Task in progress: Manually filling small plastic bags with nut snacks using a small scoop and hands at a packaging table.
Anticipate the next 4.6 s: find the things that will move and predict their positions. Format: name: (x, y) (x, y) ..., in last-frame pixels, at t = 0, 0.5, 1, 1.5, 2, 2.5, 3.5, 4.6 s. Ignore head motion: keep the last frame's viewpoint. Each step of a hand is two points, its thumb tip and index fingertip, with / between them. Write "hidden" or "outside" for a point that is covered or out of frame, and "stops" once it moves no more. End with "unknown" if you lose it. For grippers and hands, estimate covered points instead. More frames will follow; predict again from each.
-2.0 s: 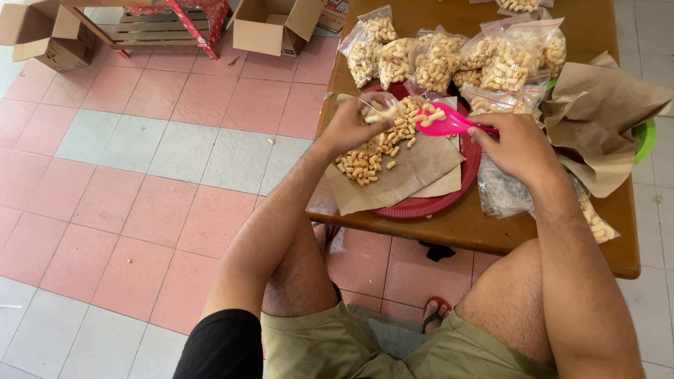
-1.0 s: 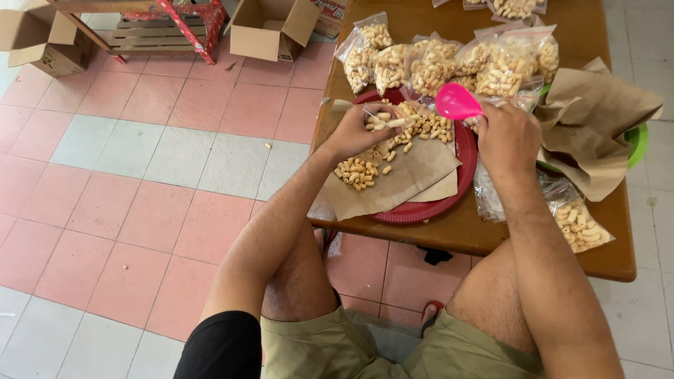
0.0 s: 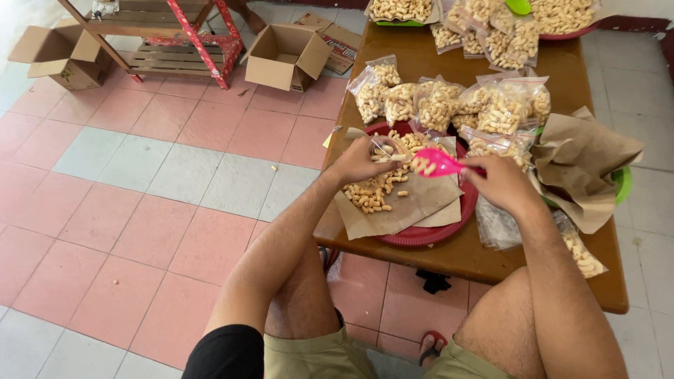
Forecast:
pink plastic scoop: (440, 163) (453, 124) (401, 204) (412, 182) (434, 132) (436, 197) (448, 143) (437, 135)
clear zip bag of nut snacks: (388, 153) (408, 152) (395, 146) (385, 141) (405, 151) (402, 138) (396, 149) (413, 153)
left hand: (402, 169)/(399, 157) (415, 168)/(416, 155) (410, 162)/(410, 151) (402, 157)/(400, 145) (419, 170)/(415, 153) (422, 159)/(423, 135) (407, 161)/(403, 146) (426, 175)/(421, 155)
right hand: (461, 176)/(454, 170) (477, 144)/(473, 130) (416, 208)/(410, 204) (431, 192)/(422, 186) (457, 150)/(451, 133) (455, 194)/(450, 193) (463, 160)/(462, 149) (458, 151)/(457, 139)

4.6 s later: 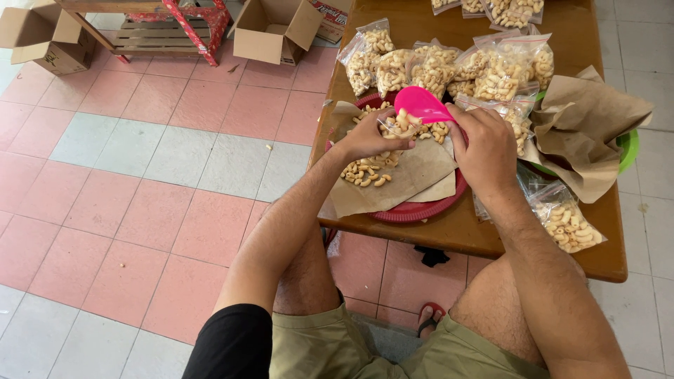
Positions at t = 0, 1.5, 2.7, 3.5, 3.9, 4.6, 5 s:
pink plastic scoop: (423, 106) (413, 177) stops
clear zip bag of nut snacks: (400, 127) (414, 124) (415, 115) (413, 144) (412, 149) (414, 151) (414, 139)
left hand: (414, 150)/(409, 129) (424, 148)/(422, 96) (417, 134)/(416, 111) (407, 130)/(406, 123) (408, 125)/(403, 126) (413, 127)/(406, 126) (404, 119)/(403, 116)
right hand: (448, 123)/(447, 110) (400, 157)/(405, 131) (415, 134)/(418, 120) (422, 124)/(419, 123) (426, 129)/(421, 127) (426, 125)/(422, 128) (427, 124)/(429, 119)

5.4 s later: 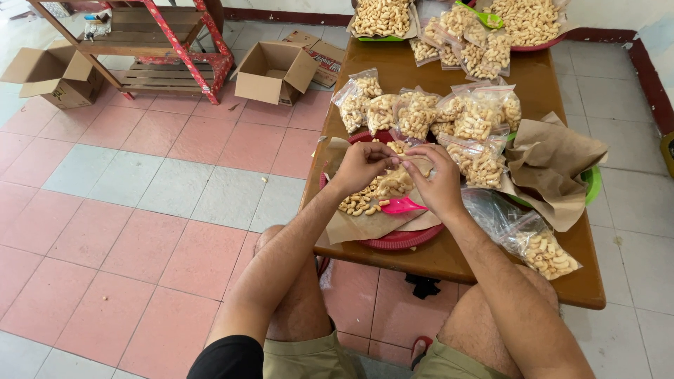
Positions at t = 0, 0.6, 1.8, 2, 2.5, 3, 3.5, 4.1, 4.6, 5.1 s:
clear zip bag of nut snacks: (397, 177) (402, 175) (404, 175) (414, 171) (426, 181) (473, 190) (538, 234) (566, 244) (543, 243) (555, 249)
clear zip bag of nut snacks: (546, 249) (546, 249) (546, 249) (546, 249) (546, 249) (546, 249) (546, 249) (572, 278) (586, 263) (579, 256)
left hand: (398, 161)/(399, 156) (398, 160)/(402, 158) (393, 156)/(394, 153) (398, 153)/(398, 150) (411, 163)/(412, 160) (403, 172)/(403, 163) (359, 172)/(361, 161) (343, 176)/(341, 168) stops
right hand: (403, 162)/(407, 155) (409, 160)/(413, 161) (435, 162)/(437, 163) (440, 163)/(443, 163) (444, 178)/(449, 163) (483, 169)/(480, 169) (502, 236)/(545, 214) (553, 248)/(588, 231) (512, 227)/(569, 219) (486, 226)/(492, 218)

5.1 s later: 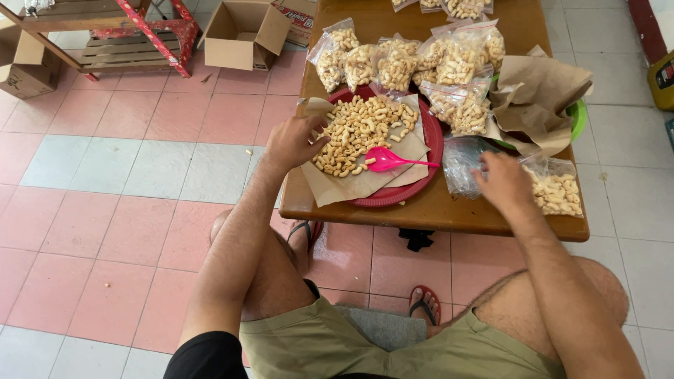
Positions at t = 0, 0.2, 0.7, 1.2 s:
empty clear zip bag: hidden hidden (458, 133) (370, 119)
left hand: (327, 141)/(325, 127) (326, 141)/(326, 128) (350, 139)/(345, 129) (363, 85)/(367, 81)
right hand: (473, 174)/(479, 165) (459, 183)/(466, 168) (456, 148)/(457, 135) (370, 139)/(375, 118)

